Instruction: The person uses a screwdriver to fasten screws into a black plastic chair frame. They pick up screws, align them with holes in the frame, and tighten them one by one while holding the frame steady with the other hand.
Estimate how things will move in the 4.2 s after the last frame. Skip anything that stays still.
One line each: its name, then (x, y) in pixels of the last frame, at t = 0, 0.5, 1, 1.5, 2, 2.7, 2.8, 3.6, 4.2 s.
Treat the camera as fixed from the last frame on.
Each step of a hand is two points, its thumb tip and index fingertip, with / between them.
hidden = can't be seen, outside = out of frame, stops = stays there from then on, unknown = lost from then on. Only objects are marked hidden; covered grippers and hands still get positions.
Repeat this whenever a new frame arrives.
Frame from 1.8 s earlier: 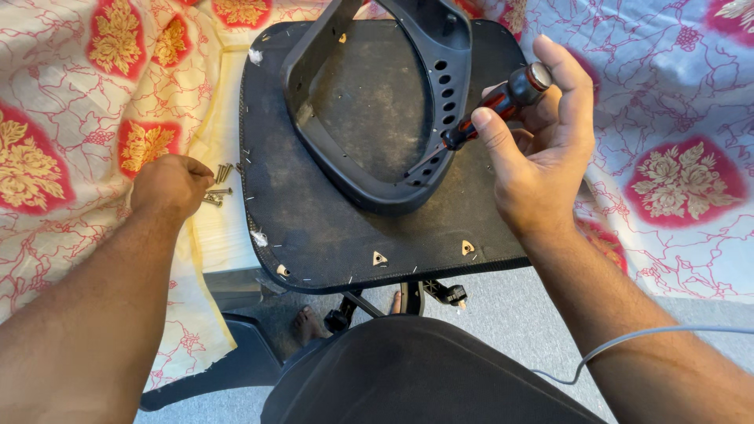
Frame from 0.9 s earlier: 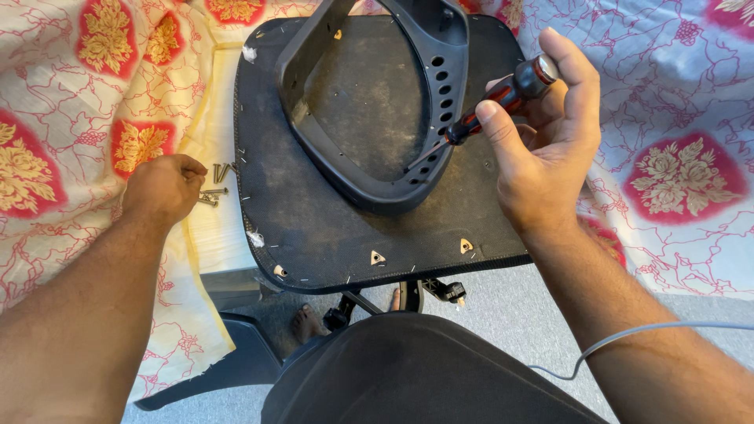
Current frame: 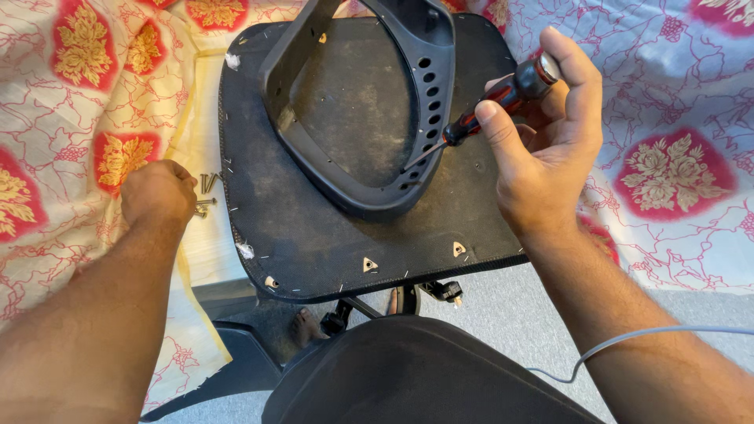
red and black screwdriver: (483, 110) (477, 105) (458, 101) (457, 105) (457, 104) (448, 112) (447, 109) (497, 100) (491, 104)
small metal screw: hidden hidden (272, 133) (346, 155) (340, 145) (333, 135) (328, 129) (383, 151) hidden
left hand: (192, 182)/(187, 181) (181, 181)/(176, 180) (271, 144)/(271, 133) (335, 153)/(344, 148) (328, 149)/(340, 143) (324, 135)/(333, 130) (321, 130)/(329, 125) (355, 168)/(340, 135) (408, 222)/(381, 190)
right hand: (482, 109)/(547, 47) (475, 104)/(538, 43) (479, 80)/(537, 28) (499, 80)/(546, 41) (501, 80)/(546, 44) (490, 91)/(532, 63) (496, 99)/(535, 61) (533, 81)/(590, 42) (513, 98)/(569, 49)

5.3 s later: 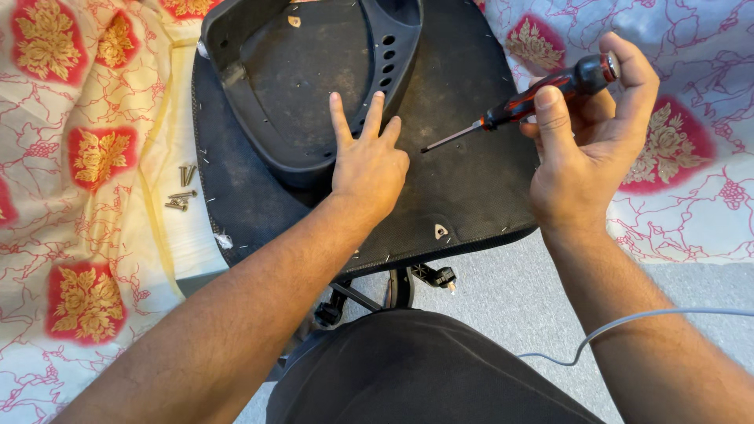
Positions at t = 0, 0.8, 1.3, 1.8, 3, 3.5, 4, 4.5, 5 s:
red and black screwdriver: (520, 107) (517, 105) (527, 107) (525, 107) (550, 114) (553, 112) (547, 110) (519, 108) (524, 109)
left hand: (394, 176)/(391, 175) (386, 185)/(384, 179) (374, 179)/(376, 176) (391, 179)/(386, 182) (385, 173)/(393, 170) (391, 172)/(395, 173) (406, 142)/(405, 136) (302, 151)/(309, 144) (302, 153)/(312, 144)
right hand: (542, 96)/(604, 54) (542, 92)/(600, 52) (553, 96)/(613, 58) (553, 97)/(613, 59) (581, 106)/(645, 72) (582, 103)/(649, 65) (578, 98)/(643, 62) (550, 97)/(607, 57) (552, 98)/(612, 61)

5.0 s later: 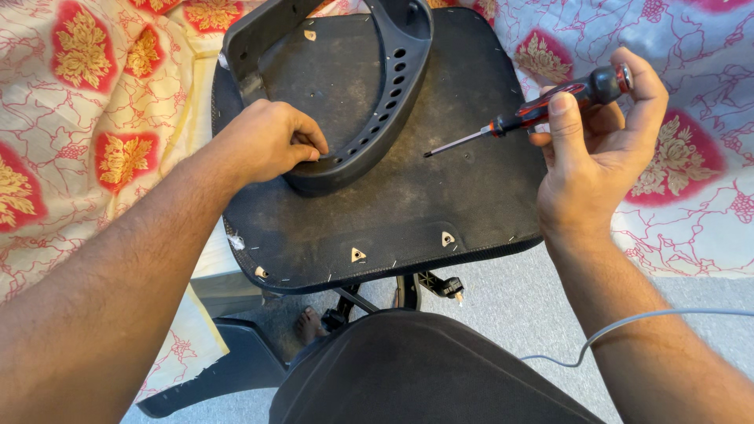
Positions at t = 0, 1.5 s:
red and black screwdriver: (529, 114) (335, 81)
black plastic armrest frame: (392, 100) (377, 117)
left hand: (313, 157)/(323, 148) (312, 179)/(303, 157)
right hand: (556, 103)/(615, 67) (334, 62)/outside

